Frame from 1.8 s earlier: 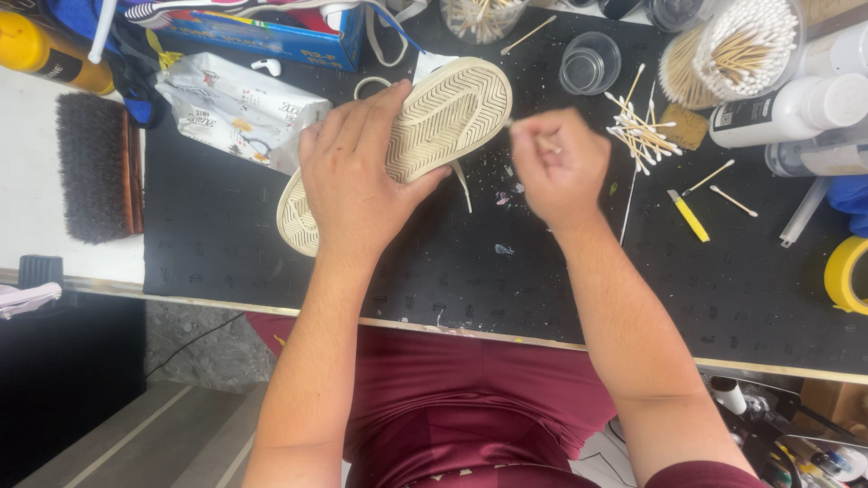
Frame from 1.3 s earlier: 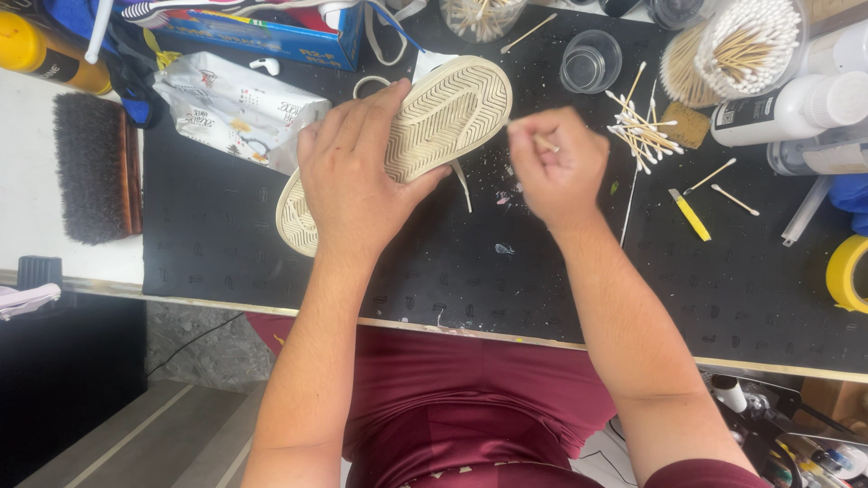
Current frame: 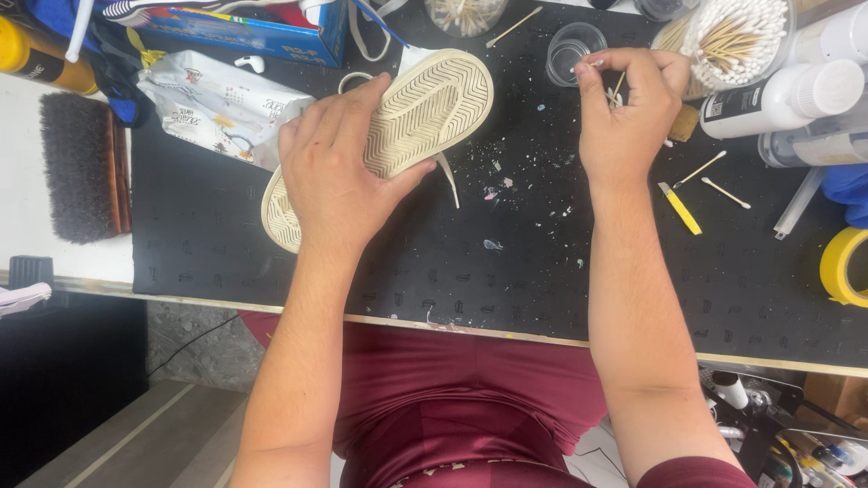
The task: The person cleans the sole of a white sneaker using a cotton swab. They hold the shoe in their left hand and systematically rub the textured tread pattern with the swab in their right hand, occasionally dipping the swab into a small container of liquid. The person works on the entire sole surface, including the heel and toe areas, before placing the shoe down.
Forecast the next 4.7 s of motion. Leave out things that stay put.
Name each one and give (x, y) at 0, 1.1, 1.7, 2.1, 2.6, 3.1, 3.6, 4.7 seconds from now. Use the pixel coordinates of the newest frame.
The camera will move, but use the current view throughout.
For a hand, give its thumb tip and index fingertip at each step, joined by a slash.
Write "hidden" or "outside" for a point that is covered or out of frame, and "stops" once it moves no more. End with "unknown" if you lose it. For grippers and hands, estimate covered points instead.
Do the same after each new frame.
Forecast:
wooden cotton swab: (595, 64) (519, 126) (518, 123) (509, 140) (513, 136) (516, 131) (518, 132) (527, 128)
right hand: (579, 63)/(593, 65) (523, 130)/(526, 120) (506, 117)/(508, 118) (498, 137)/(503, 142) (498, 131)/(507, 138) (505, 125)/(510, 130) (502, 122)/(509, 130) (513, 124)/(517, 125)

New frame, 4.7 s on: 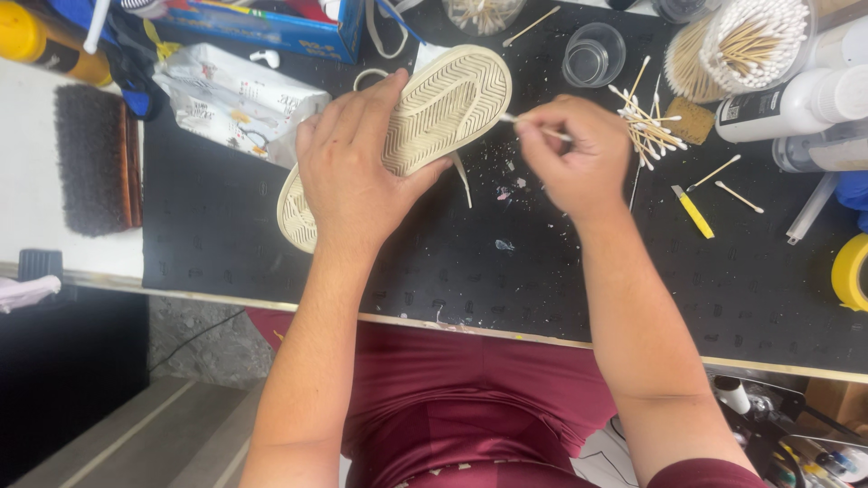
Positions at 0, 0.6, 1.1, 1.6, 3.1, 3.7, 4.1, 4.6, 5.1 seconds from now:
wooden cotton swab: (537, 129) (620, 56) (531, 122) (521, 128) (520, 125) (504, 146) (516, 135) (510, 139) (505, 143)
left hand: (450, 166)/(397, 71) (448, 164)/(396, 68) (454, 150)/(393, 65) stops
right hand: (524, 124)/(528, 125) (611, 51)/(614, 50) (527, 113)/(530, 112) (507, 120)/(511, 118) (505, 118)/(501, 118) (499, 127)/(496, 127) (500, 127)/(495, 131) stops

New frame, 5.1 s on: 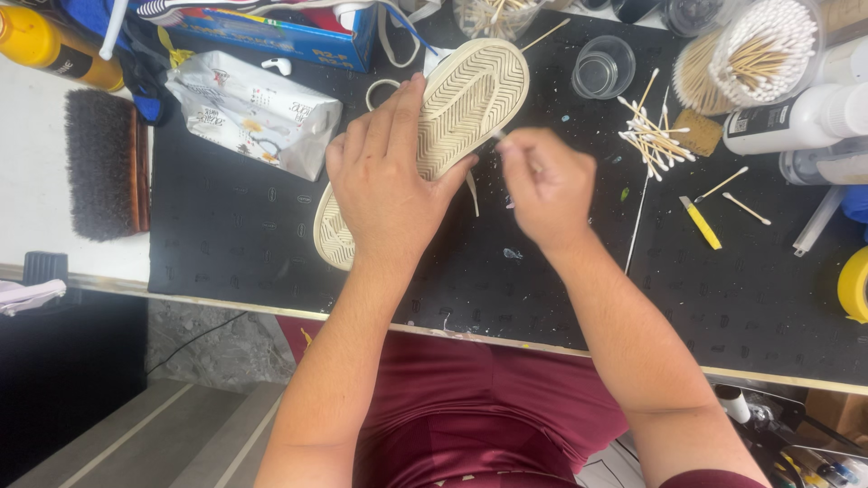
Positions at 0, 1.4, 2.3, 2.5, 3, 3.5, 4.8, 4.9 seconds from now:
white sneaker: (422, 152) (428, 155) (436, 161) stops
wooden cotton swab: (519, 155) (626, 62) (525, 133) (525, 132) (509, 157) (519, 142) (524, 140) (514, 157)
left hand: (470, 163)/(413, 73) (459, 106)/(442, 21) (440, 115)/(442, 30) (443, 115)/(444, 31) (445, 114)/(444, 30) (440, 122)/(447, 36) stops
right hand: (509, 142)/(506, 144) (618, 61)/(622, 60) (503, 113)/(506, 117) (503, 110)/(506, 114) (489, 133)/(492, 139) (492, 128)/(497, 135) (496, 123)/(502, 134) (491, 134)/(500, 145)

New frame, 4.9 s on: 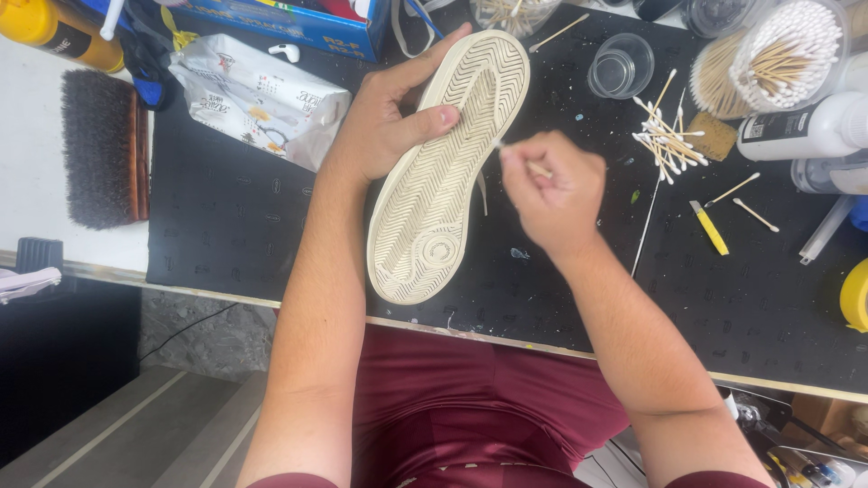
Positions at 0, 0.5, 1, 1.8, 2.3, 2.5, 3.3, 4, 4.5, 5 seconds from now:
wooden cotton swab: (525, 161) (534, 148) (544, 139) (530, 153) (513, 171) (520, 169) (527, 154) (502, 177) (494, 196) hidden
right hand: (503, 137)/(511, 148) (509, 135)/(513, 144) (515, 123)/(521, 124) (505, 132)/(511, 142) (492, 146)/(496, 150) (486, 155)/(493, 158) (499, 139)/(502, 147) (480, 176)/(482, 181) (488, 200)/(486, 187) (588, 48)/(620, 26)

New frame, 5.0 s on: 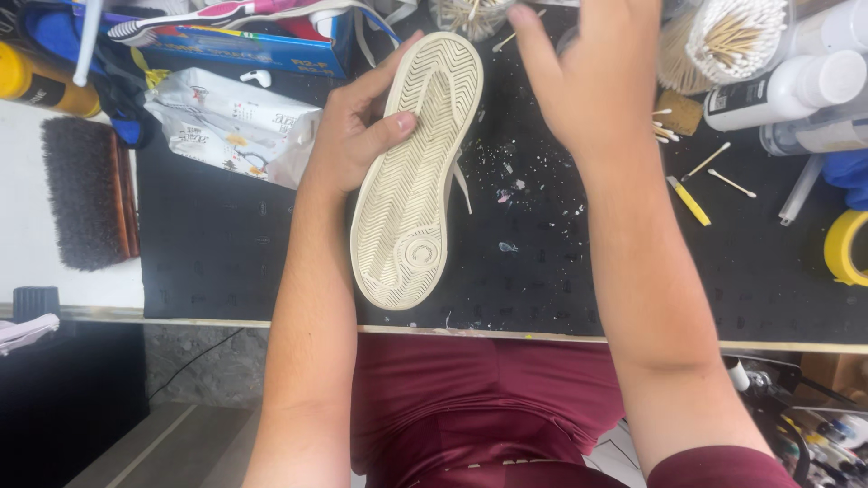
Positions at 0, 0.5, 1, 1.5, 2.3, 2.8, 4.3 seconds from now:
wooden cotton swab: hidden hidden (645, 81) (612, 61) (518, 146) (479, 168) (481, 168)
right hand: (547, 43)/(575, 18) (633, 98)/(633, 82) (652, 88)/(643, 70) (607, 58)/(610, 37) (520, 143)/(535, 133) (468, 169)/(473, 159) (467, 168)/(474, 165)

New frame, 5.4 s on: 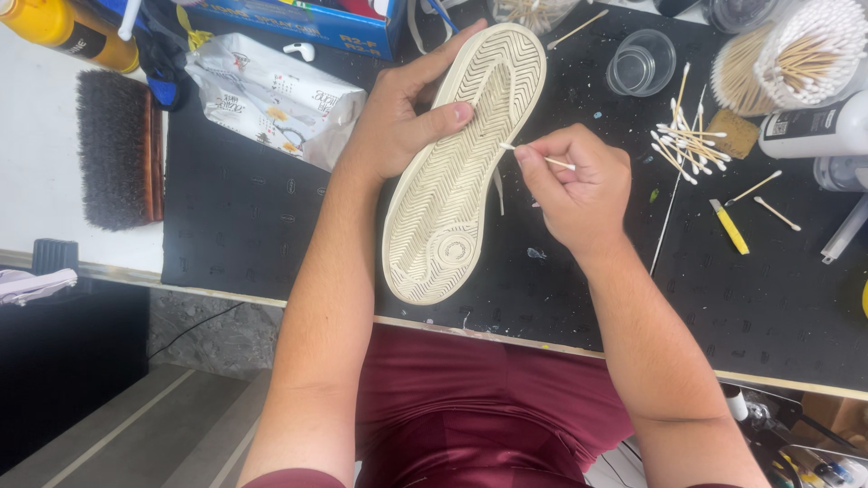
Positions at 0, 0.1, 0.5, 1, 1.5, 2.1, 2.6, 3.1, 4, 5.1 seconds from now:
white sneaker: (458, 164) (457, 162) (457, 161) (456, 152) (457, 155) (400, 128) (411, 164) (410, 163) (414, 154) (410, 152)
wooden cotton swab: (538, 157) (527, 174) (517, 188) (515, 207) (544, 182) (558, 155) (584, 126) (569, 122) (652, 79) (564, 144)
left hand: (471, 116)/(478, 27) (471, 115)/(478, 26) (470, 113)/(477, 24) (465, 109)/(472, 26) (470, 107)/(467, 29) (334, 80)/(288, 18) (339, 186)/(288, 150) (475, 234)/(444, 132) (480, 223)/(499, 110) (477, 208)/(494, 115)
right hand: (521, 153)/(528, 160) (516, 163)/(524, 170) (501, 185)/(508, 189) (496, 211)/(506, 210) (533, 183)/(541, 187) (573, 155)/(560, 157) (599, 129)/(581, 138) (584, 124)/(567, 131) (636, 94)/(642, 95) (561, 139)/(564, 136)

